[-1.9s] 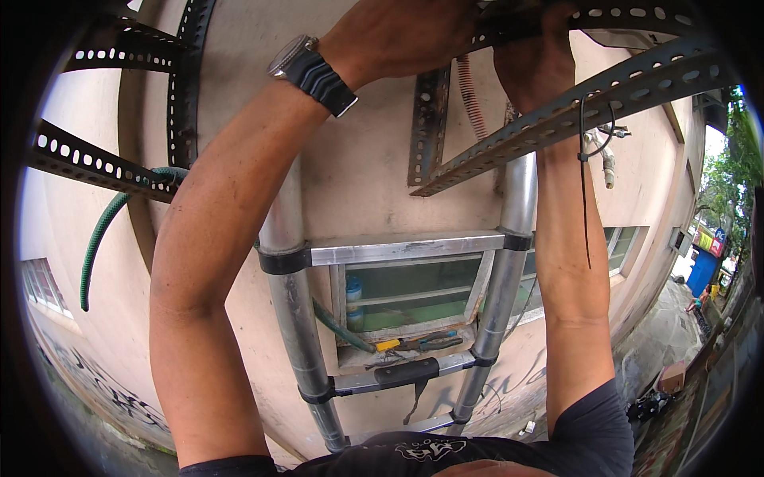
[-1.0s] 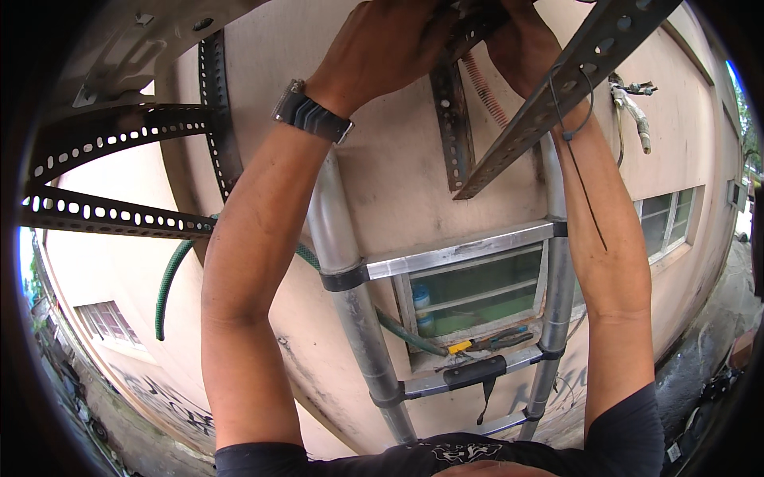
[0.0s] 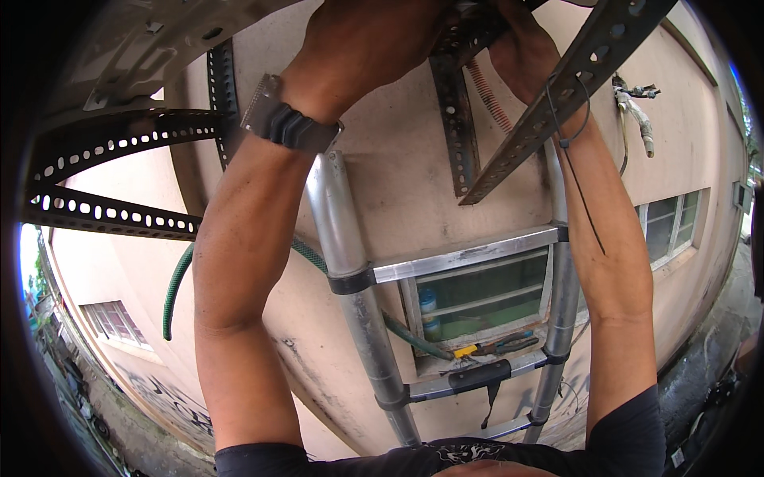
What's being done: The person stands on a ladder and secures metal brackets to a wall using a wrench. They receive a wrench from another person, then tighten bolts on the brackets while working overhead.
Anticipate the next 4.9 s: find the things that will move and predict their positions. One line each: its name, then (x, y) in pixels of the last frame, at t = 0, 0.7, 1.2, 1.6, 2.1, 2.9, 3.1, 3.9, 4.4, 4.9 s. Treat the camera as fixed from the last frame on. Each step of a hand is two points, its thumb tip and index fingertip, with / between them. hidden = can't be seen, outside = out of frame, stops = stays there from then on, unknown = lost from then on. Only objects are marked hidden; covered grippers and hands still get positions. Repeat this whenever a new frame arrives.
small silver wrench: hidden (444, 20) (473, 8) hidden hidden hidden hidden hidden hidden (469, 8)
left hand: (439, 10)/(430, 4) (437, 46)/(431, 41) (466, 34)/(469, 30) outside/(418, 3) (453, 25)/(443, 17) (444, 26)/(436, 19) (443, 13)/(431, 8) (453, 31)/(452, 23) outside/(431, 2) (434, 18)/(430, 9)

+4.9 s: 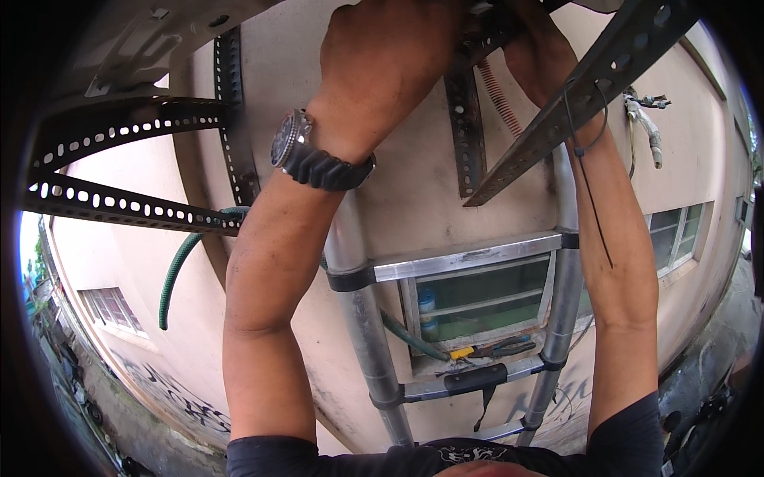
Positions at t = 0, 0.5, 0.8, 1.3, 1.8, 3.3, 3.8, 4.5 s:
small silver wrench: (479, 8) (474, 14) (471, 13) (465, 13) (459, 10) hidden (449, 3) (468, 11)
left hand: (443, 16)/(439, 8) (446, 19)/(427, 19) (451, 19)/(441, 24) (464, 32)/(464, 27) (469, 23)/(469, 20) (451, 10)/(452, 9) (440, 25)/(444, 18) (464, 33)/(464, 28)

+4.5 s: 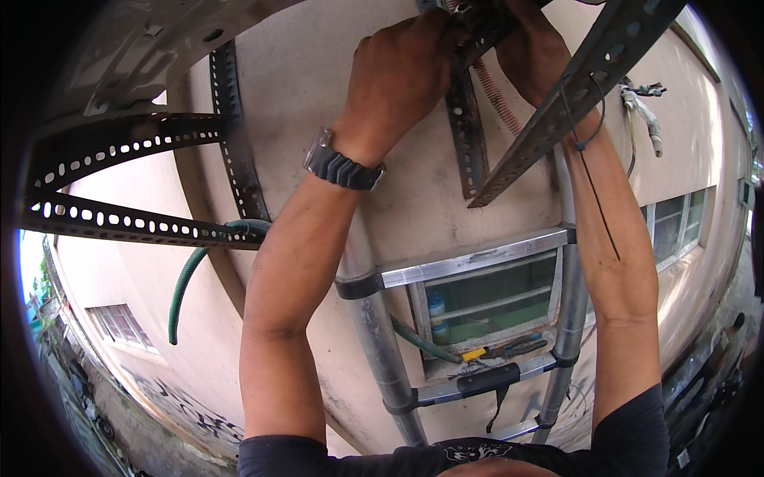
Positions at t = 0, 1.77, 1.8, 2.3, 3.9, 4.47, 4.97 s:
small silver wrench: (458, 11) hidden hidden (476, 12) (469, 8) (456, 20) (463, 14)
left hand: (456, 33)/(456, 28) (461, 36)/(460, 36) (463, 35)/(462, 35) (467, 38)/(472, 30) (465, 34)/(464, 18) (444, 35)/(442, 24) (457, 39)/(456, 24)

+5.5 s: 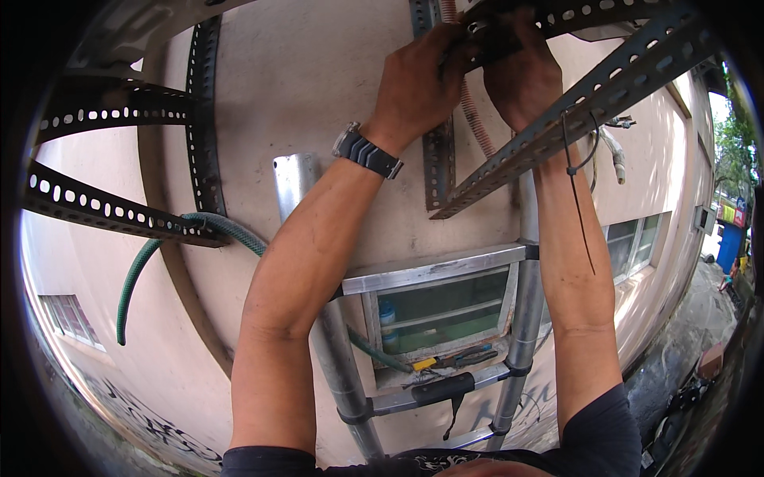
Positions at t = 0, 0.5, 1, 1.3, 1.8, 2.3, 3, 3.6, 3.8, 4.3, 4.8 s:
small silver wrench: (474, 29) (451, 47) (466, 25) hidden hidden hidden (463, 30) (473, 24) (481, 23) (476, 24) (469, 26)
left hand: (469, 50)/(462, 40) (476, 50)/(459, 36) (465, 45)/(462, 33) (454, 35)/(442, 32) (449, 35)/(446, 27) (439, 42)/(428, 40) (449, 50)/(447, 42) (469, 49)/(469, 36) (475, 42)/(474, 27) (478, 32)/(470, 31) (439, 42)/(441, 24)
right hand: (523, 13)/(492, 12) (524, 9)/(495, 8) (519, 9)/(483, 10) (519, 8)/outside (525, 7)/outside (536, 10)/outside (584, 14)/outside (574, 10)/outside (573, 7)/outside (560, 2)/outside (554, 12)/outside

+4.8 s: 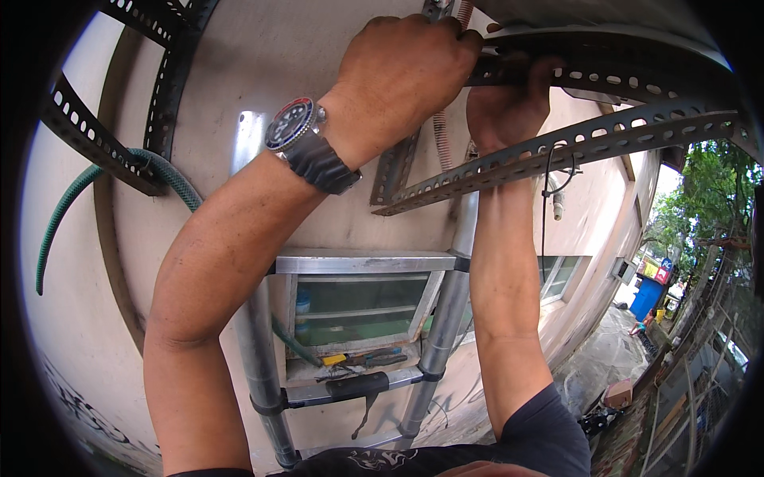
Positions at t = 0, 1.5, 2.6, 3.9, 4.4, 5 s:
small silver wrench: (486, 50) (420, 54) hidden (474, 49) hidden hidden
left hand: (453, 53)/(463, 39) (455, 59)/(452, 45) (449, 48)/(467, 45) (459, 55)/(463, 57) (484, 59)/(469, 57) (448, 66)/(454, 63)
right hand: (561, 66)/(529, 28) (535, 54)/(505, 37) (519, 59)/(500, 40) (532, 57)/(500, 39) (532, 51)/(501, 31) (533, 54)/(505, 36)

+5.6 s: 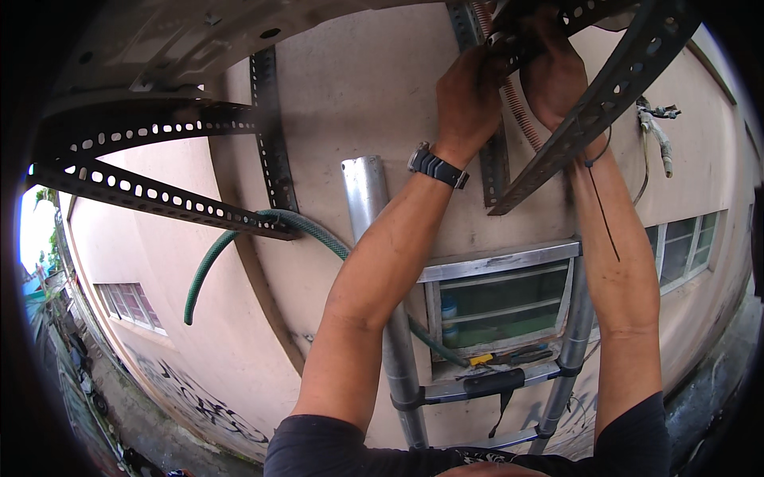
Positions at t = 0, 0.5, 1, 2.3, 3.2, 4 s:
small silver wrench: (494, 41) (506, 39) hidden (502, 42) (380, 28) hidden
left hand: (495, 64)/(499, 53) (504, 59)/(506, 46) (484, 53)/(494, 47) (493, 64)/(494, 52) (491, 41)/(490, 38) (477, 26)/(471, 27)
right hand: (545, 9)/(519, 13) (547, 8)/(519, 4) (544, 11)/(515, 5) (547, 9)/outside (526, 10)/(497, 1) (551, 5)/(508, 11)

